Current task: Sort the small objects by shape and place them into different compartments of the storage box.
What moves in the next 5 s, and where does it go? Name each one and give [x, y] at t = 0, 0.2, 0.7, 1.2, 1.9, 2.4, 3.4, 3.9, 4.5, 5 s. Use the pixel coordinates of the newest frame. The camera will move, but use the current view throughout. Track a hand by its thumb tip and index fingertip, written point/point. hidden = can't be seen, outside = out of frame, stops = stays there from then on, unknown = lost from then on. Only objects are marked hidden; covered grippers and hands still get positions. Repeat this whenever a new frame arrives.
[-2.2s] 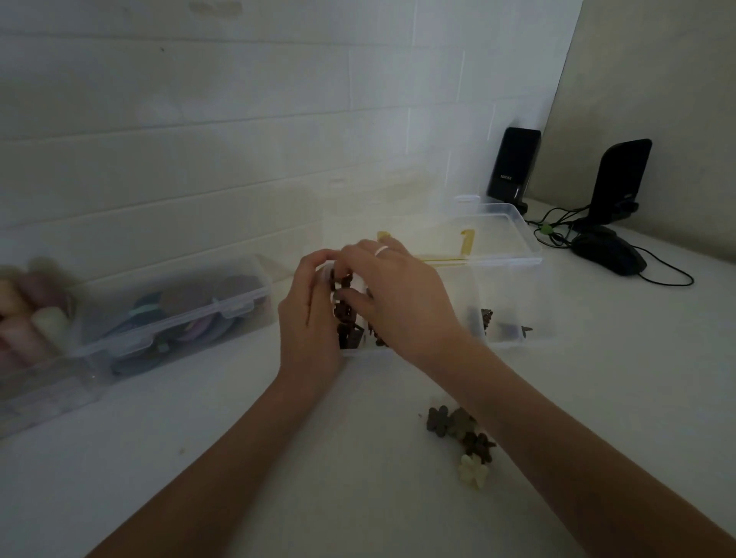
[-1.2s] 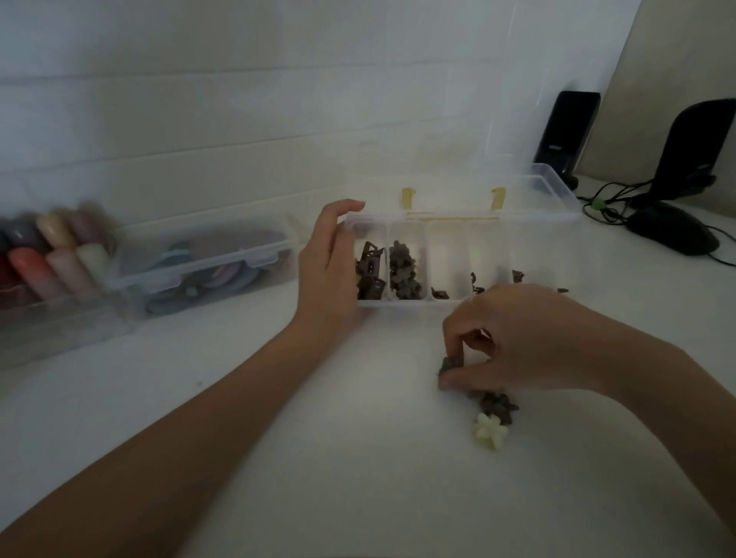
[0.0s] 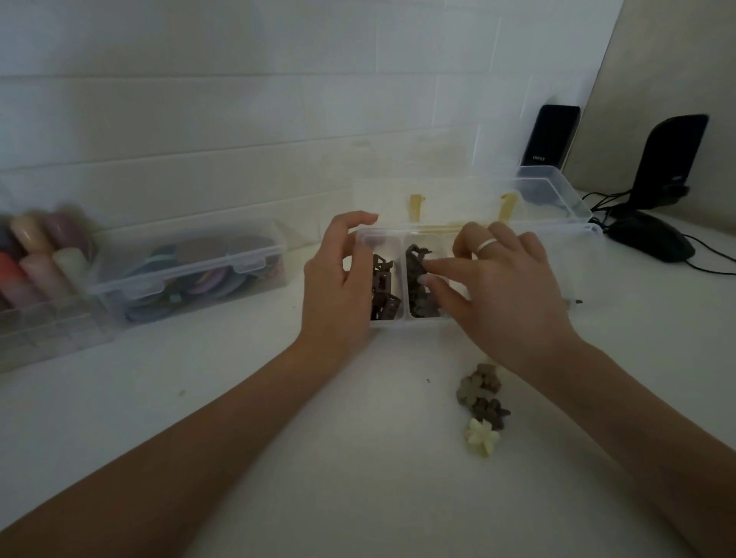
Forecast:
clear storage box with yellow handle: [462, 265] [463, 264] [459, 261] [457, 260] [432, 250] [411, 247] [448, 250] [449, 250] [450, 249] [424, 249]
small cream claw clip: hidden [495, 357] [469, 345] [440, 332] [493, 243] [511, 238] [404, 289] stops
small tan claw clip: [488, 376] [488, 376] [488, 376] [488, 376] [488, 376] [488, 376] [488, 376] [488, 376] [419, 354] [491, 246]
left hand: [364, 231]/[379, 220] [366, 229]/[382, 217] [362, 230]/[378, 216] [368, 228]/[378, 213] [320, 227]/[338, 208] [299, 223]/[315, 205] [336, 232]/[350, 213] [337, 231]/[350, 214] [337, 231]/[351, 212] [306, 220]/[328, 204]
right hand: [431, 269]/[432, 269] [448, 262]/[439, 265] [467, 360]/[470, 346] [441, 329]/[455, 340] [488, 245]/[504, 260] [506, 237]/[516, 251] [459, 283]/[444, 281] [469, 283]/[449, 294] [413, 354]/[413, 351] [500, 240]/[494, 233]

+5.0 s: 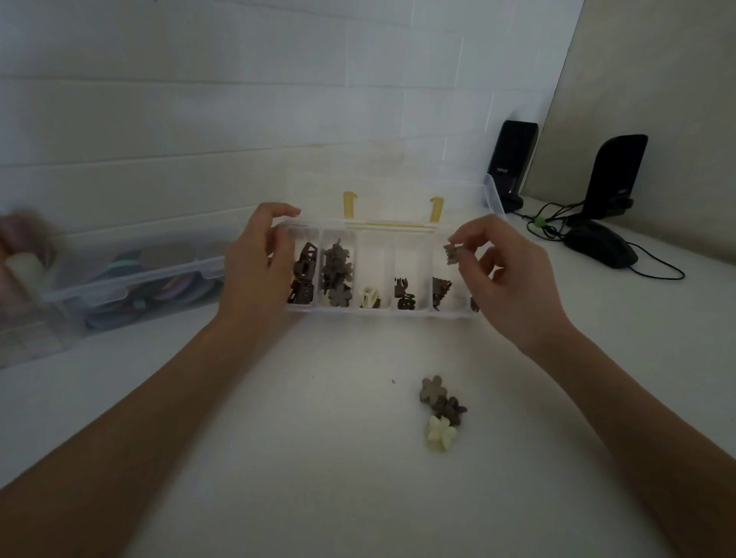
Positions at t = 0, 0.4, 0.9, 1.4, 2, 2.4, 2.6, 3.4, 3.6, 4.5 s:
clear storage box with yellow handle: [391, 255] [379, 252] [377, 251] [377, 251] [379, 251] [382, 251] [386, 252] [393, 254] [410, 261] [430, 268]
small tan claw clip: [452, 253] [469, 244] [457, 247] [460, 298] [461, 296] [443, 250] [435, 284] hidden hidden hidden
olive flower hair clip: [432, 389] [432, 389] [432, 389] [432, 389] [432, 389] [432, 389] [432, 389] [402, 314] [408, 299] [360, 255]
left hand: [276, 227]/[297, 212] [262, 225]/[281, 210] [259, 223]/[278, 210] [260, 222]/[277, 210] [260, 227]/[280, 212] [264, 227]/[283, 214] [271, 227]/[290, 214] [283, 228]/[303, 215] [311, 235]/[324, 224] [330, 238]/[346, 226]
right hand: [460, 248]/[453, 241] [483, 240]/[464, 239] [467, 251]/[456, 247] [468, 261]/[453, 270] [457, 286]/[459, 282] [444, 250]/[440, 244] [442, 270]/[430, 260] [398, 304]/[397, 309] [409, 276]/[394, 277] [399, 300]/[403, 307]

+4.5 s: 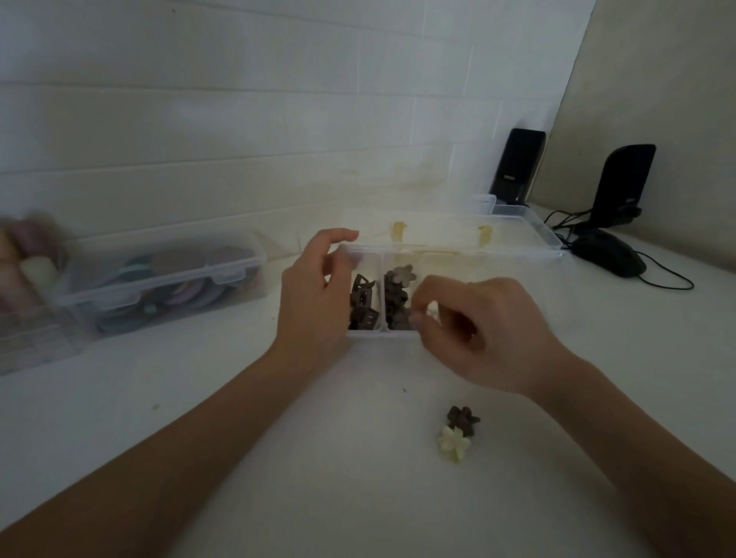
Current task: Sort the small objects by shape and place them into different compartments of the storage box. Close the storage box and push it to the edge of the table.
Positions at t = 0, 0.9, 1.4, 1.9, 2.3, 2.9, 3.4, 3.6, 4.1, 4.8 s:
clear storage box with yellow handle: [442, 276] [410, 266] [409, 266] [414, 268] [436, 275] [422, 275] [426, 280] [426, 280] [450, 283] [438, 285]
dark brown flower hair clip: [462, 420] [419, 368] [376, 354] [376, 354] [376, 354] [376, 354] [378, 350] [399, 274] [403, 278] hidden
cream flower hair clip: [454, 443] [422, 382] [417, 331] [413, 279] [400, 289] [393, 290] stops
left hand: [342, 245]/[358, 234] [308, 239]/[325, 226] [309, 238]/[328, 226] [314, 241]/[331, 229] [335, 250]/[351, 234] [325, 243]/[342, 233] [326, 241]/[342, 231] [332, 244]/[346, 231] [345, 254]/[361, 237] [336, 246]/[310, 208]
right hand: [414, 309]/[417, 316] [400, 402]/[398, 387] [394, 349]/[373, 317] [416, 280]/[424, 270] [406, 297]/[412, 292] [411, 281]/[400, 279] [367, 359]/[378, 341] [403, 288]/[404, 266] [409, 280]/[400, 269] [545, 225]/[547, 228]

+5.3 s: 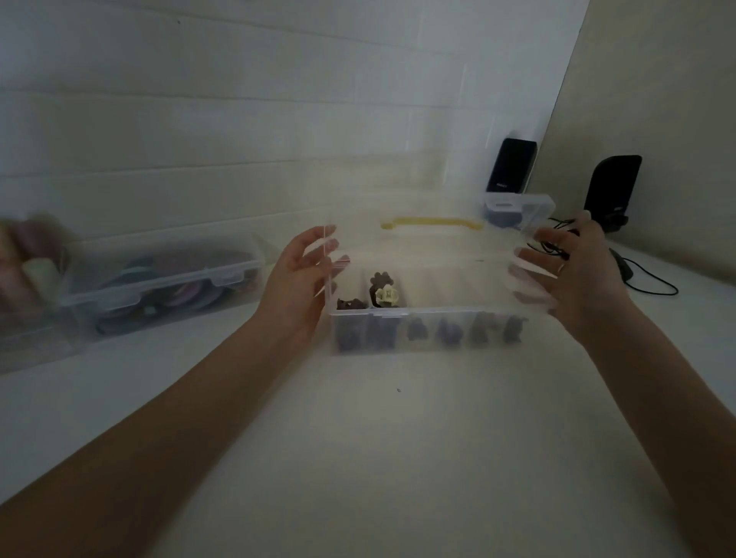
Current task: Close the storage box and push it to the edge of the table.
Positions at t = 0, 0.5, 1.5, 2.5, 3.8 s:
clear storage box with yellow handle: [430, 293] [417, 301] [404, 291] [403, 288] [387, 265]
left hand: [333, 264]/[336, 231] [345, 262]/[338, 239] [345, 256]/[355, 250] [368, 291]/[348, 260] [354, 283]/[376, 243]
right hand: [574, 213]/[523, 233] [514, 250]/[536, 241] [503, 258]/[510, 234] [454, 287]/[463, 248] [453, 245]/[445, 238]

